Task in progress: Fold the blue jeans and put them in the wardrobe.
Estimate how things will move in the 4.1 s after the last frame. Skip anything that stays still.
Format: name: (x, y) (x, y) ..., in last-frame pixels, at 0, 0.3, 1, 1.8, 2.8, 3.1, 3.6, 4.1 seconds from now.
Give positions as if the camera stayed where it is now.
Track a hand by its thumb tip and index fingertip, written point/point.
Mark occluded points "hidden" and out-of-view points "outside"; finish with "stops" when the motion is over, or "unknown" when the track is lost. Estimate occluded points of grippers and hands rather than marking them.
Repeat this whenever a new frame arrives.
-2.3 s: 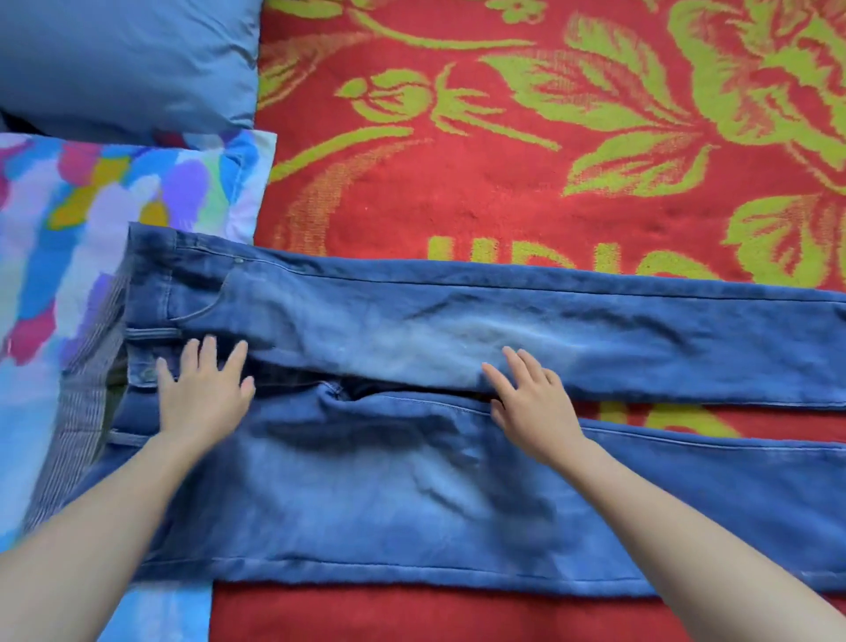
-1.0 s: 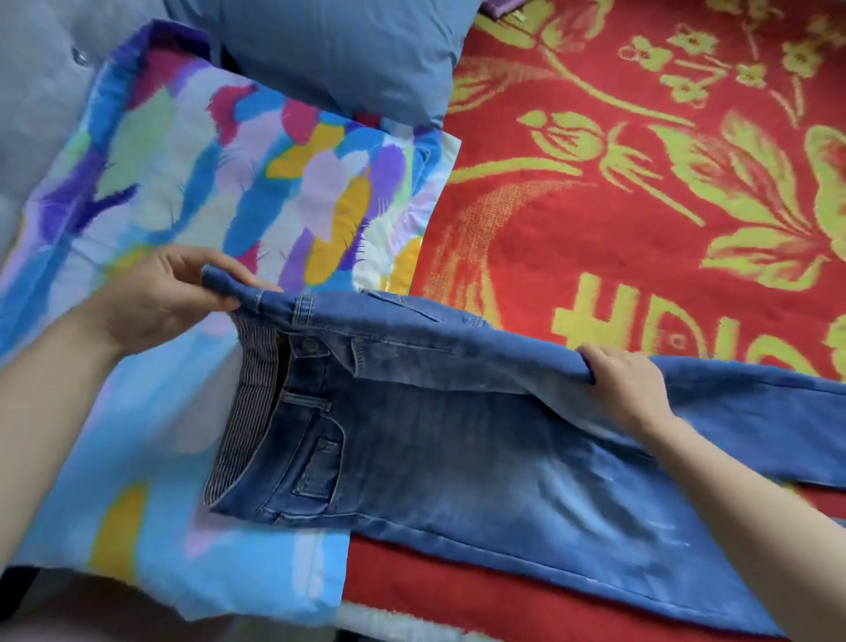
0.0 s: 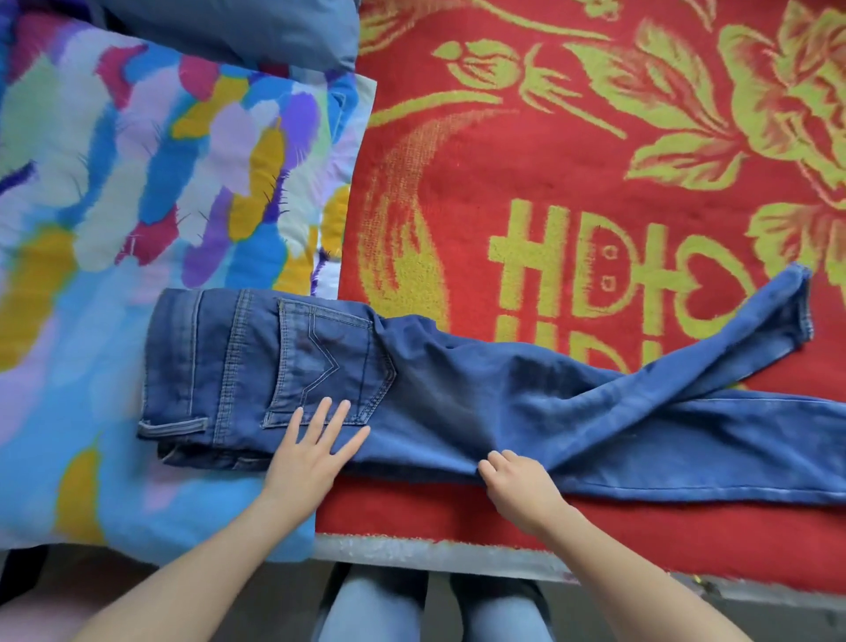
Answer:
blue jeans: (482, 404) (481, 408) (533, 408) (528, 414) (595, 414) (591, 414) (560, 412) (524, 413)
left hand: (316, 465)/(355, 426) (330, 506)/(341, 452) (565, 474)/(576, 442) (600, 392)/(596, 363) (502, 340)/(495, 320) (455, 333)/(467, 308) (450, 301)/(440, 305) (470, 370)/(453, 332)
right hand: (519, 526)/(505, 500) (523, 441)/(532, 455) (778, 390)/(769, 401) (823, 470)/outside (745, 425)/(742, 390) (612, 382)/(607, 349) (507, 330)/(516, 336) (518, 368)/(513, 330)

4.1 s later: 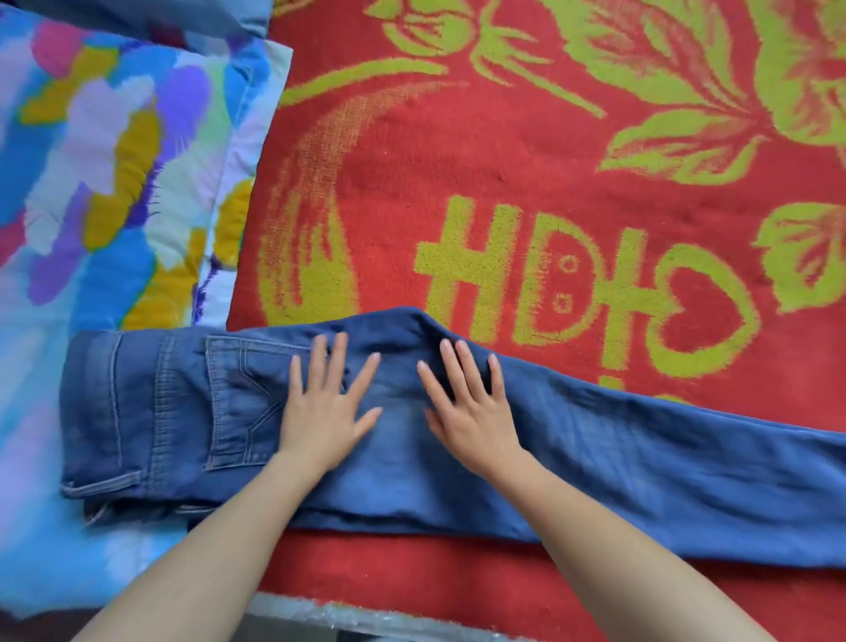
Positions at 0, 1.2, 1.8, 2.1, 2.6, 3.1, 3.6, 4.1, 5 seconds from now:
blue jeans: (443, 457) (499, 454) outside (575, 489) (518, 465) (545, 451) (566, 437) (510, 451) (361, 448)
left hand: (377, 405)/(367, 356) (602, 433)/(582, 386) (743, 461)/(709, 439) (705, 422)/(694, 441) (627, 405)/(638, 429) (767, 435)/(730, 434) (778, 404)/(763, 355) (646, 470)/(630, 410) (473, 634)/(433, 606)
right hand: (436, 405)/(433, 359) outside outside (634, 534)/(630, 481) (677, 581)/(705, 505) (746, 553)/(717, 518) (684, 564)/(670, 525) (746, 519)/(750, 492) (492, 543)/(484, 512)

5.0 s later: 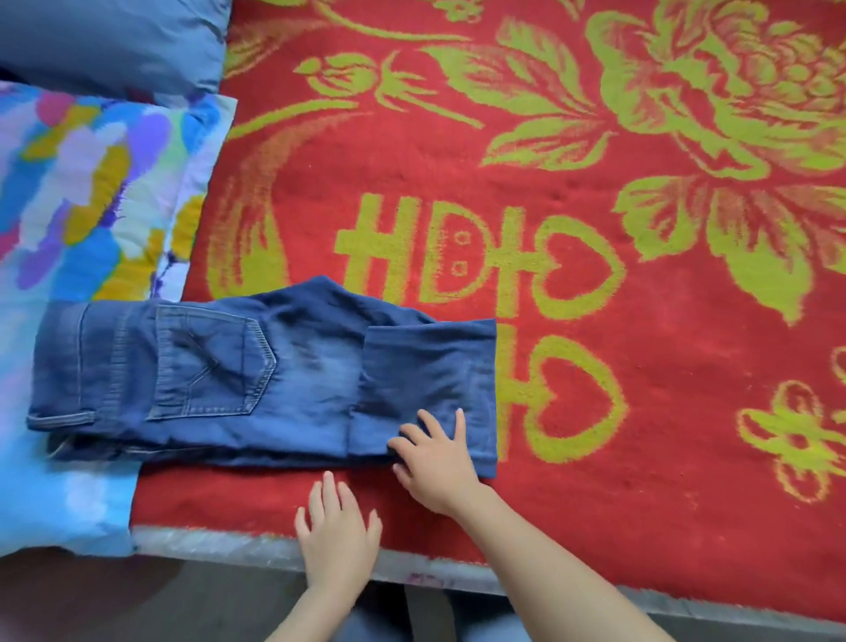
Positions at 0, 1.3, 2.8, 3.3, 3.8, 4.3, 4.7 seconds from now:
blue jeans: (278, 381) (208, 373) (170, 351) outside outside outside outside
left hand: (385, 548)/(357, 537) (234, 495)/(235, 489) (132, 499)/(134, 410) outside unknown
right hand: (393, 457)/(393, 441) (130, 429)/(160, 404) (270, 387)/(190, 369) outside outside outside outside

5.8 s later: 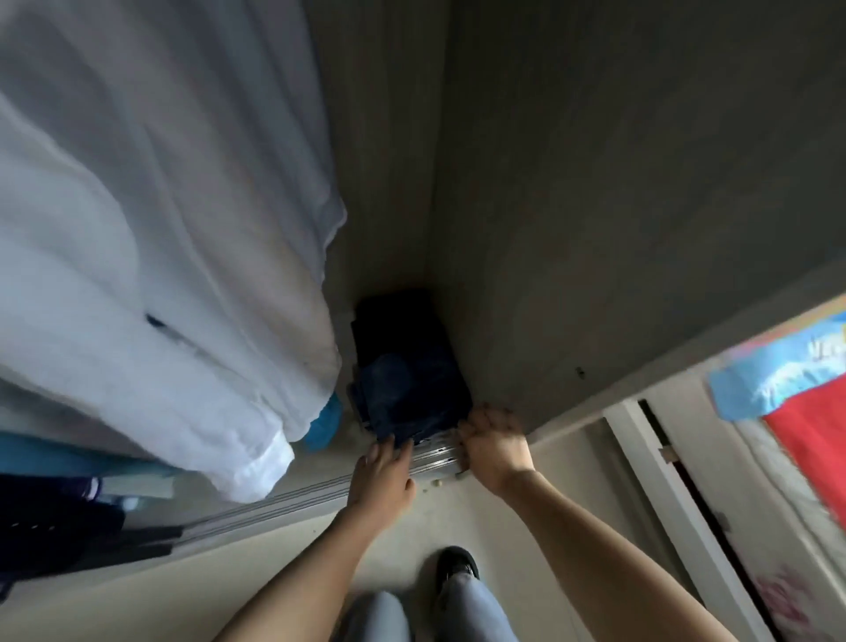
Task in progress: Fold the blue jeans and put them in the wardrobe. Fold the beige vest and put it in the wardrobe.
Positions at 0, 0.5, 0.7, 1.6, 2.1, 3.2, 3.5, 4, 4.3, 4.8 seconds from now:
left hand: (409, 472)/(407, 428) (441, 535)/(451, 472) (533, 619)/(554, 547) unknown
right hand: (479, 479)/(474, 452) outside/(640, 638) outside unknown

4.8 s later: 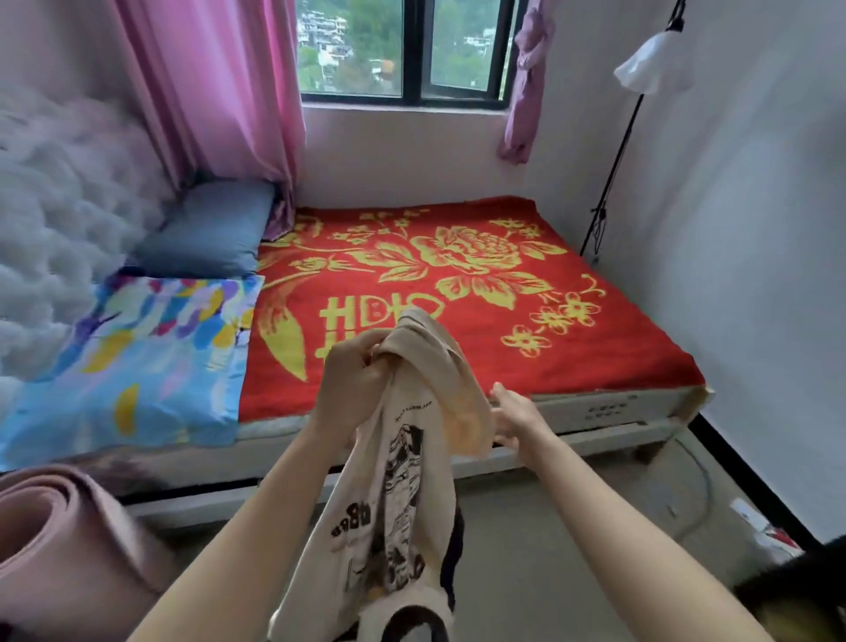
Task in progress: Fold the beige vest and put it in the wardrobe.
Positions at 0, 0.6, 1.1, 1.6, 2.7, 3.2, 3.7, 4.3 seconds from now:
beige printed vest with dark trim: (397, 477) (312, 290) (345, 291) (386, 257) (324, 217) (307, 213) (305, 207) (314, 220)
left hand: (389, 357)/(416, 331) (288, 231)/(307, 209) (260, 250)/(266, 232) (346, 262)/(336, 237) (296, 157)/(291, 174) (265, 171)/(258, 157) (235, 161)/(231, 153) (329, 147)/(326, 150)
right hand: (494, 385)/(483, 392) (362, 367)/(392, 343) (395, 286)/(385, 275) (356, 233)/(342, 232) (375, 188)/(373, 193) (378, 139)/(382, 145) (355, 122)/(362, 129) (333, 181)/(346, 187)

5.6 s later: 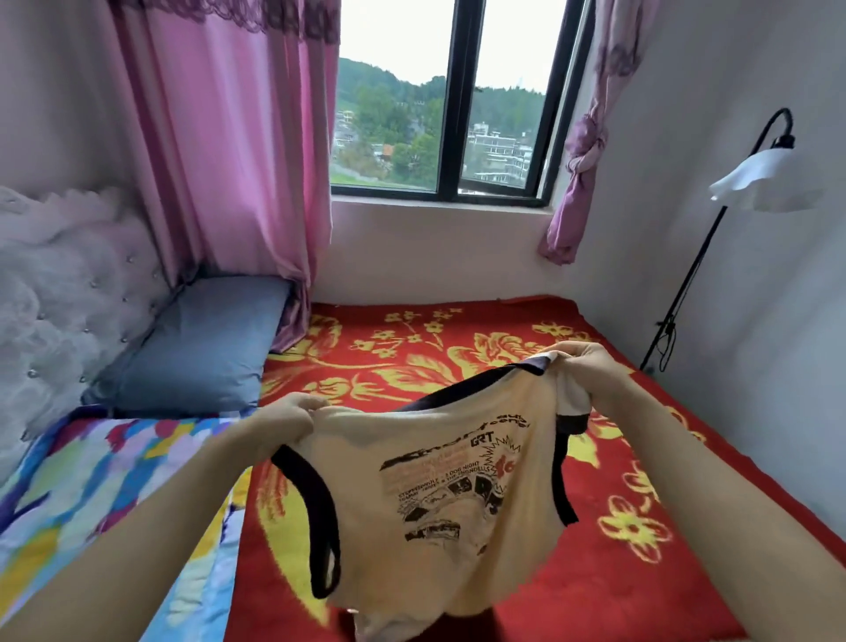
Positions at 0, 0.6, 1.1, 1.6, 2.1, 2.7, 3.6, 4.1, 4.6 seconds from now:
beige printed vest with dark trim: (436, 503) (632, 606) (542, 634) (416, 435) (407, 494) (403, 502) (407, 535) (413, 549) (416, 554)
left hand: (307, 441)/(326, 433) (410, 431)/(453, 437) (407, 438)/(410, 424) (363, 323)/(363, 318) (352, 512)/(326, 493) (343, 629)/(299, 630) outside outside (317, 545)/(300, 532)
right hand: (543, 363)/(536, 364) (817, 367)/outside (625, 410)/(628, 414) (482, 319)/(488, 336) (466, 487)/(478, 476) (498, 592)/(503, 584) (546, 620)/(569, 614) outside (482, 517)/(492, 502)

